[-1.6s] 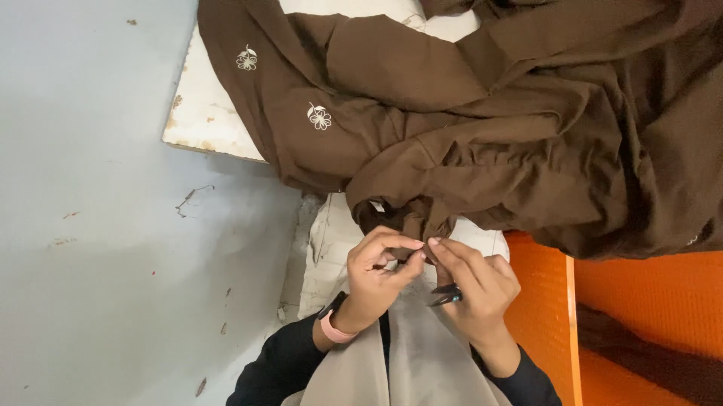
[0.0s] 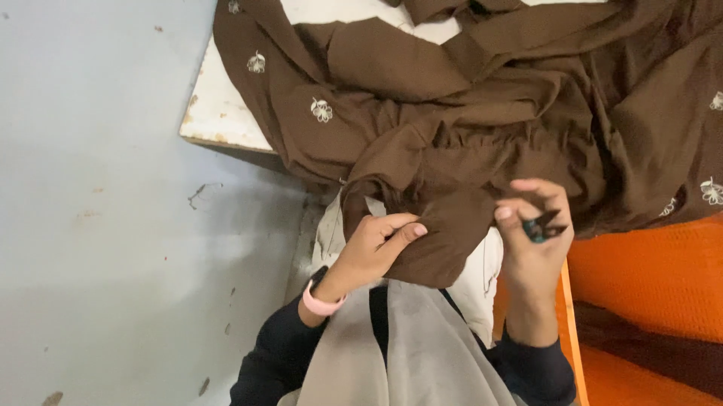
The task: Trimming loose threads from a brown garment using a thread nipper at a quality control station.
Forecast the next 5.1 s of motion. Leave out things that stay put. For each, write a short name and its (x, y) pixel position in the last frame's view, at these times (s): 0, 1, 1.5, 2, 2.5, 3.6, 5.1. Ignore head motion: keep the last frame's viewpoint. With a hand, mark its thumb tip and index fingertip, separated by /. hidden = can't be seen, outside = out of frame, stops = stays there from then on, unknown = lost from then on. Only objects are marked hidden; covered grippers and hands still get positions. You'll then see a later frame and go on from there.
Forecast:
brown garment with white embroidered flowers: (486, 130) (512, 120) (515, 111) (480, 85) (461, 81) (465, 88) (462, 76)
black and teal thread nipper: (539, 227) (590, 243) (606, 213) (616, 218) (617, 204) (586, 200) (524, 176)
left hand: (416, 227)/(424, 237) (209, 167)/(214, 160) (398, 126)/(383, 89) (333, 70)/(330, 30) (345, 58)/(354, 61) (419, 126)/(433, 114) (480, 181)/(492, 94)
right hand: (495, 203)/(516, 184) (576, 209)/(553, 220) (583, 192)/(617, 172) (587, 194)/(595, 176) (588, 185)/(585, 184) (575, 181)/(574, 174) (521, 166)/(513, 158)

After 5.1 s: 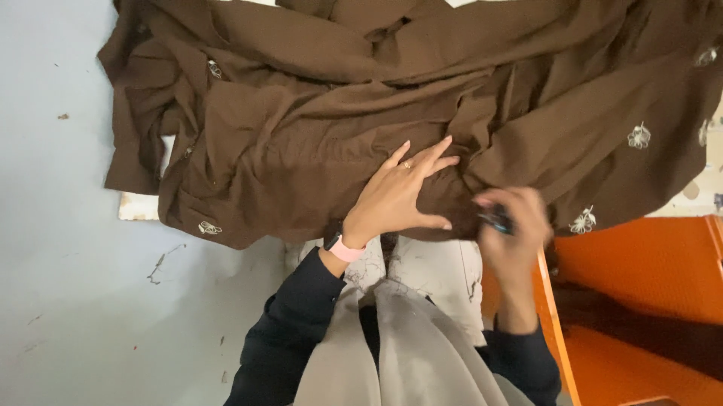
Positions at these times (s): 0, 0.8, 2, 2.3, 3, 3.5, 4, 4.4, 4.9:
brown garment with white embroidered flowers: (418, 118) (427, 126) (409, 121) (417, 134) (423, 130) (412, 130) (390, 123) (383, 125) (381, 125)
black and teal thread nipper: (497, 219) (535, 47) (605, 170) (663, 103) (453, 188) (497, 219) (418, 171) (402, 201) (378, 202)
left hand: (452, 231)/(453, 138) (407, 176)/(392, 109) (210, 145)/(180, 127) (320, 156)/(302, 125) (319, 186)/(318, 173) (278, 165)/(272, 178) (276, 159)/(264, 179) (320, 195)/(300, 181) (340, 203)/(324, 176)
right hand: (493, 205)/(483, 202) (554, 74)/(529, 41) (588, 165)/(582, 142) (627, 98)/(665, 61) (433, 184)/(435, 176) (466, 198)/(464, 204) (397, 172)/(401, 158) (383, 206)/(391, 176) (361, 204)/(363, 189)

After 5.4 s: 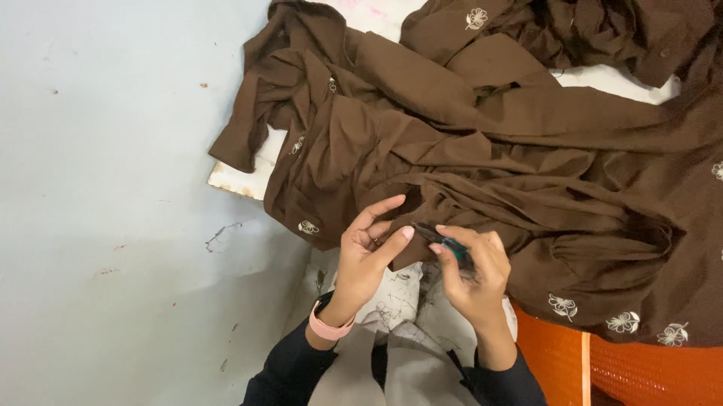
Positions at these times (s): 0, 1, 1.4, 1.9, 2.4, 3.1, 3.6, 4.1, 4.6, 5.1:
black and teal thread nipper: (447, 244) (469, 276) (474, 253) (465, 249) (460, 255) (470, 271) (469, 282) (457, 280) (486, 278) (533, 327)
left hand: (408, 231)/(400, 202) (405, 230)/(402, 228) (402, 231)/(397, 230) (413, 247)/(406, 246) (436, 258)/(410, 246) (423, 262)/(431, 268) (433, 275)/(437, 277) (430, 290)/(429, 294) (437, 293)/(445, 275) (450, 291)/(446, 263)
right hand: (435, 239)/(439, 232) (437, 252)/(436, 256) (454, 245)/(465, 231) (450, 244)/(455, 234) (445, 246)/(450, 239) (453, 270)/(459, 254) (451, 276)/(455, 264) (437, 272)/(451, 240) (462, 273)/(476, 257) (508, 296)/(502, 300)

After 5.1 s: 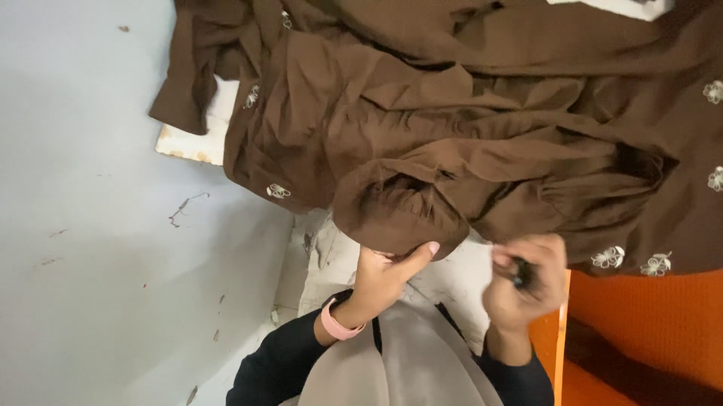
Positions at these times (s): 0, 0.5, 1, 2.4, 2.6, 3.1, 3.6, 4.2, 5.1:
black and teal thread nipper: (521, 273) (503, 260) (484, 253) (547, 284) (508, 281) (467, 281) (595, 292) (505, 263) (545, 243)
left hand: (435, 244)/(429, 216) (437, 252)/(431, 254) (439, 253)/(433, 254) (438, 257)/(433, 229) (445, 260)/(440, 227) (435, 245)/(434, 219) (414, 233)/(416, 209) (410, 233)/(417, 236) (410, 221)/(408, 224)
right hand: (494, 244)/(489, 249) (483, 261)/(500, 247) (478, 251)/(481, 248) (522, 252)/(511, 249) (487, 258)/(486, 257) (453, 240)/(452, 241) (565, 257)/(560, 272) (470, 232)/(471, 227) (504, 216)/(542, 200)

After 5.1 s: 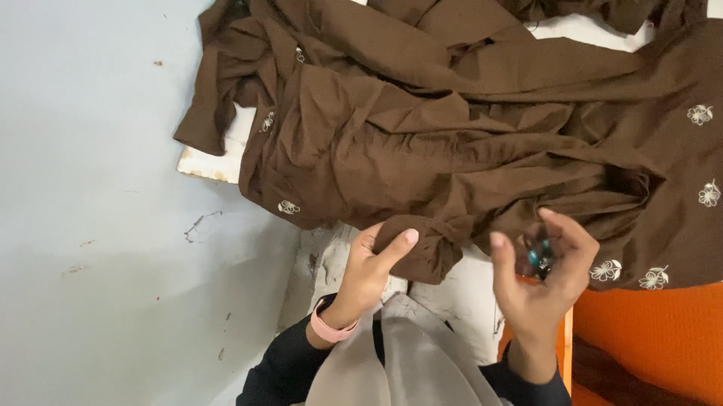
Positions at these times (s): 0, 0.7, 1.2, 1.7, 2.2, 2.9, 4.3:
black and teal thread nipper: (538, 255) (460, 254) (462, 254) (465, 259) (474, 277) (471, 261) (483, 272)
left hand: (411, 235)/(410, 239) (427, 244)/(435, 245) (417, 239)/(432, 237) (424, 246)/(433, 249) (414, 238)/(409, 266) (396, 223)/(417, 189) (418, 260)/(432, 269)
right hand: (499, 230)/(533, 215) (444, 251)/(456, 239) (447, 253)/(459, 240) (450, 254)/(460, 247) (442, 268)/(465, 250) (462, 254)/(473, 250) (463, 270)/(478, 262)

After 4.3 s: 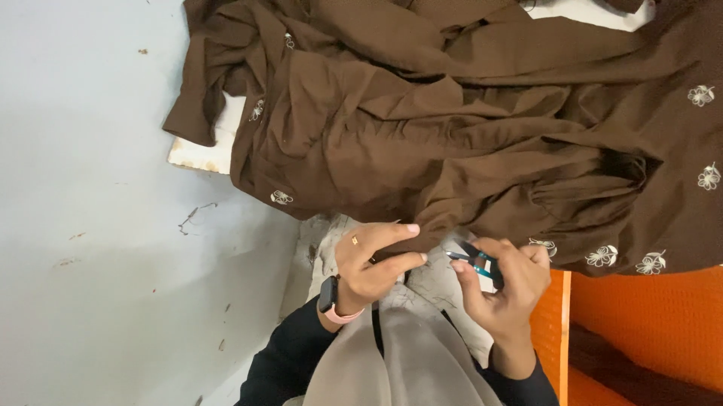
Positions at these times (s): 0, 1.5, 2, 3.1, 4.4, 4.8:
black and teal thread nipper: (476, 261) (485, 260) (470, 257) (472, 249) (482, 294) (480, 241)
left hand: (408, 249)/(424, 258) (402, 241)/(428, 256) (419, 244)/(425, 260) (436, 244)/(431, 227) (393, 220)/(368, 191) (386, 228)/(378, 189)
right hand: (455, 259)/(470, 250) (459, 269)/(477, 245) (465, 256)/(470, 245) (457, 243)/(460, 235) (469, 268)/(466, 271) (449, 233)/(463, 208)

